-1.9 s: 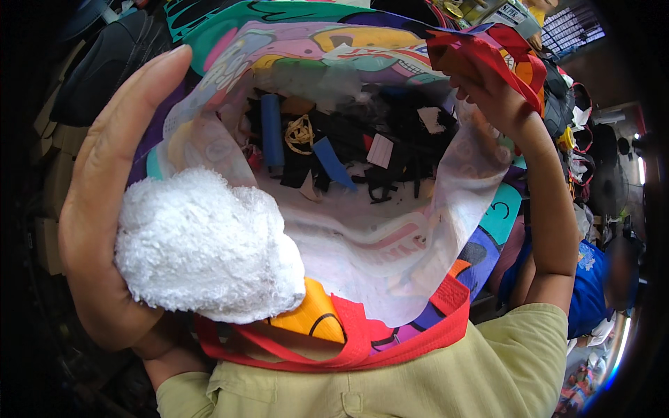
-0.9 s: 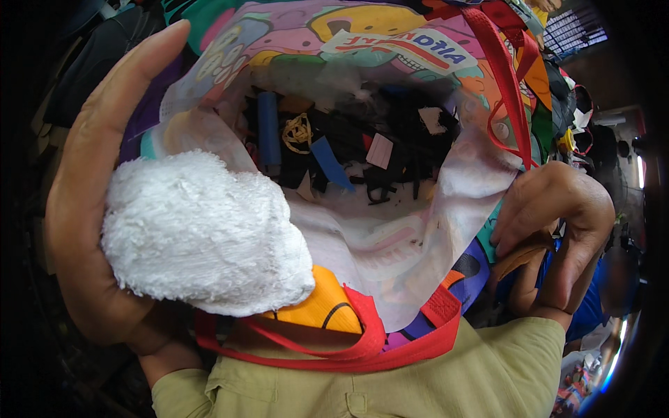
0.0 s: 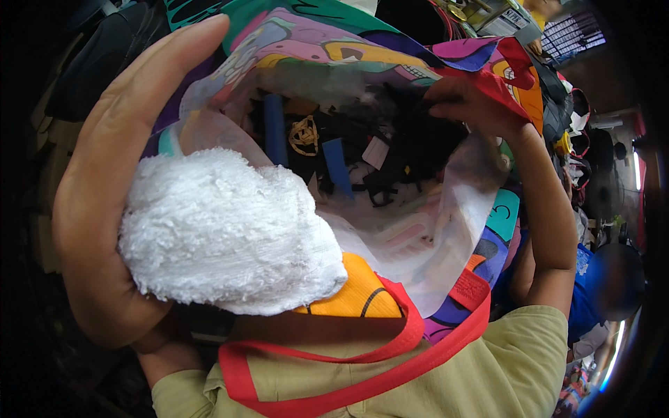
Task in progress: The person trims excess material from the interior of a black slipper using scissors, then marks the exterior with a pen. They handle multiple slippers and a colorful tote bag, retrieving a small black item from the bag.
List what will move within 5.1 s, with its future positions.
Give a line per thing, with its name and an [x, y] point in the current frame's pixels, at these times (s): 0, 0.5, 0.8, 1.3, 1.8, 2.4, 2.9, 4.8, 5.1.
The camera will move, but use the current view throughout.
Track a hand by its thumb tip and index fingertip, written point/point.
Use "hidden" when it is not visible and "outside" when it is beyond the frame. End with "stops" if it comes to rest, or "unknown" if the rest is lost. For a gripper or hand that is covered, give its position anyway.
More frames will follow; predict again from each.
colorful tote bag with red handles: [350, 183] [364, 183] [354, 183] [356, 179] [359, 183] hidden hidden hidden hidden
flat blue strip: [338, 167] [338, 167] [338, 167] [338, 167] [338, 167] [338, 167] [338, 167] [396, 180] [400, 187]
small white label: [375, 153] [375, 153] [375, 153] [375, 153] [375, 153] [375, 153] [359, 187] [388, 210] [388, 210]
left hand: [228, 185]/[200, 40] [225, 197]/[174, 38] [229, 195]/[189, 36] [254, 180]/[206, 27] [255, 180]/[208, 32] unknown
right hand: [435, 116]/[430, 105] [408, 116]/[407, 108] [373, 140]/[372, 128] [450, 90]/[438, 85] [396, 140]/[392, 125] [376, 157]/[380, 126] [406, 84]/[404, 61] [396, 150]/[389, 140] [328, 135]/[315, 120]

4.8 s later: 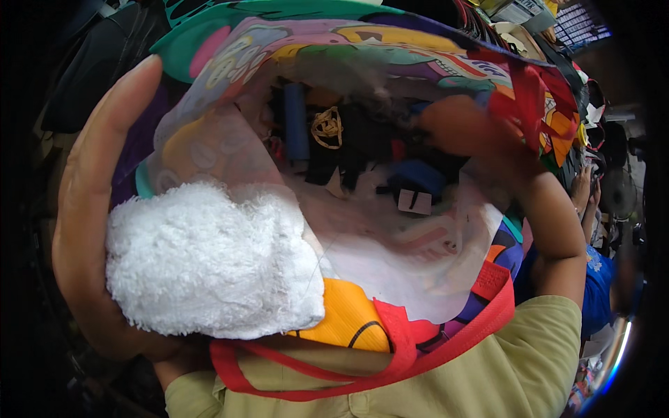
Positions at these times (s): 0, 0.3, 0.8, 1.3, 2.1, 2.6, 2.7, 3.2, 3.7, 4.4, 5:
colorful tote bag with red handles: hidden hidden hidden hidden [384, 209] [382, 218] [383, 211] [388, 206] [389, 216] [379, 209] [471, 252]
white terry cloth: hidden hidden hidden hidden [231, 288] [229, 289] [228, 285] [228, 286] [230, 289] [232, 288] outside
bunch of black strips: hidden hidden hidden hidden [416, 122] [426, 111] [426, 110] [422, 112] [427, 123] [375, 198] [505, 38]
tangled yellow string: [327, 127] [327, 127] [458, 120] hidden hidden hidden hidden hidden hidden hidden hidden
right hand: [417, 142]/[409, 131] [347, 127]/[332, 112] [444, 101]/[440, 81] [346, 164]/[334, 140] [437, 107]/[401, 107] [430, 114]/[401, 111] [430, 112]/[398, 112] [434, 104]/[395, 108] [410, 158]/[395, 148] [394, 198]/[368, 175] [475, 56]/[482, 93]

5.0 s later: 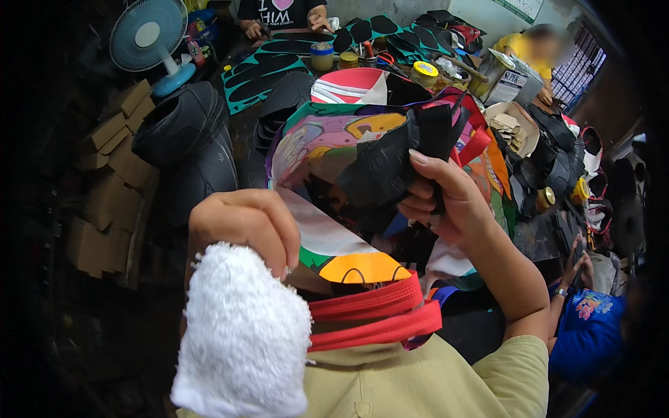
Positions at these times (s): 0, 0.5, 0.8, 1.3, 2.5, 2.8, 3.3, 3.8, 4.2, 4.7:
colorful tote bag with red handles: [371, 219] [397, 215] [400, 224] [395, 223] [384, 227] [387, 227] [388, 234] [385, 226] [385, 228] [390, 224]
white terry cloth: [243, 332] [342, 274] [326, 260] [316, 258] [322, 268] [305, 272] [290, 265] [291, 259] [245, 252] [242, 255]
black material piece with handwriting: [382, 167] [376, 160] [367, 164] [362, 178] [364, 185] [364, 189] [363, 194] [350, 179] [316, 177] [316, 175]
bunch of black strips: [435, 136] [433, 139] [445, 146] [444, 152] [444, 162] [456, 144] [386, 122] [453, 92] [560, 278] hidden
left hand: [309, 274]/[302, 258] [330, 250]/[350, 197] [319, 237]/[326, 189] [315, 230]/[317, 180] [324, 245]/[332, 185] [322, 238]/[328, 178] [311, 226]/[327, 181] [307, 217]/[313, 170] [268, 200]/[279, 161] [286, 205]/[278, 163]
right hand: [415, 153]/[425, 173] [418, 150]/[424, 181] [433, 154]/[437, 186] [417, 163]/[415, 163] [416, 179]/[414, 177] [414, 155]/[413, 156] [349, 158]/[345, 146] [422, 105]/[413, 101] [568, 279]/[558, 273] [449, 307]/[449, 304]

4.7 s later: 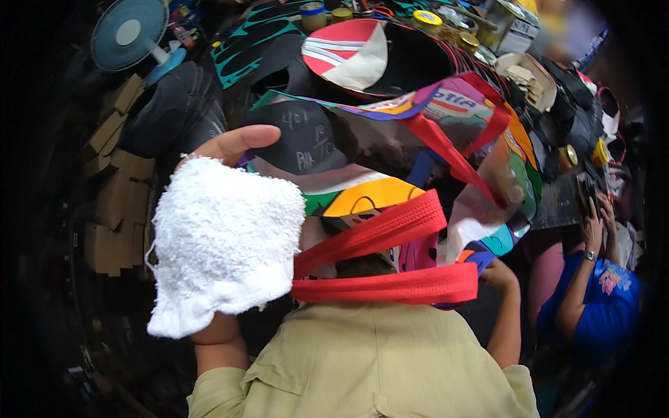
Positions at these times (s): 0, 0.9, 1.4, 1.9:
white terry cloth: [225, 242] [203, 239] [195, 236] [197, 236]
black material piece with handwriting: [301, 138] [294, 147] stops
left hand: [265, 179]/[258, 131] [246, 190]/[245, 139] [225, 178]/[248, 145] [228, 178]/[253, 143]
right hand: [469, 272]/[470, 269] [442, 264]/[445, 261] stops

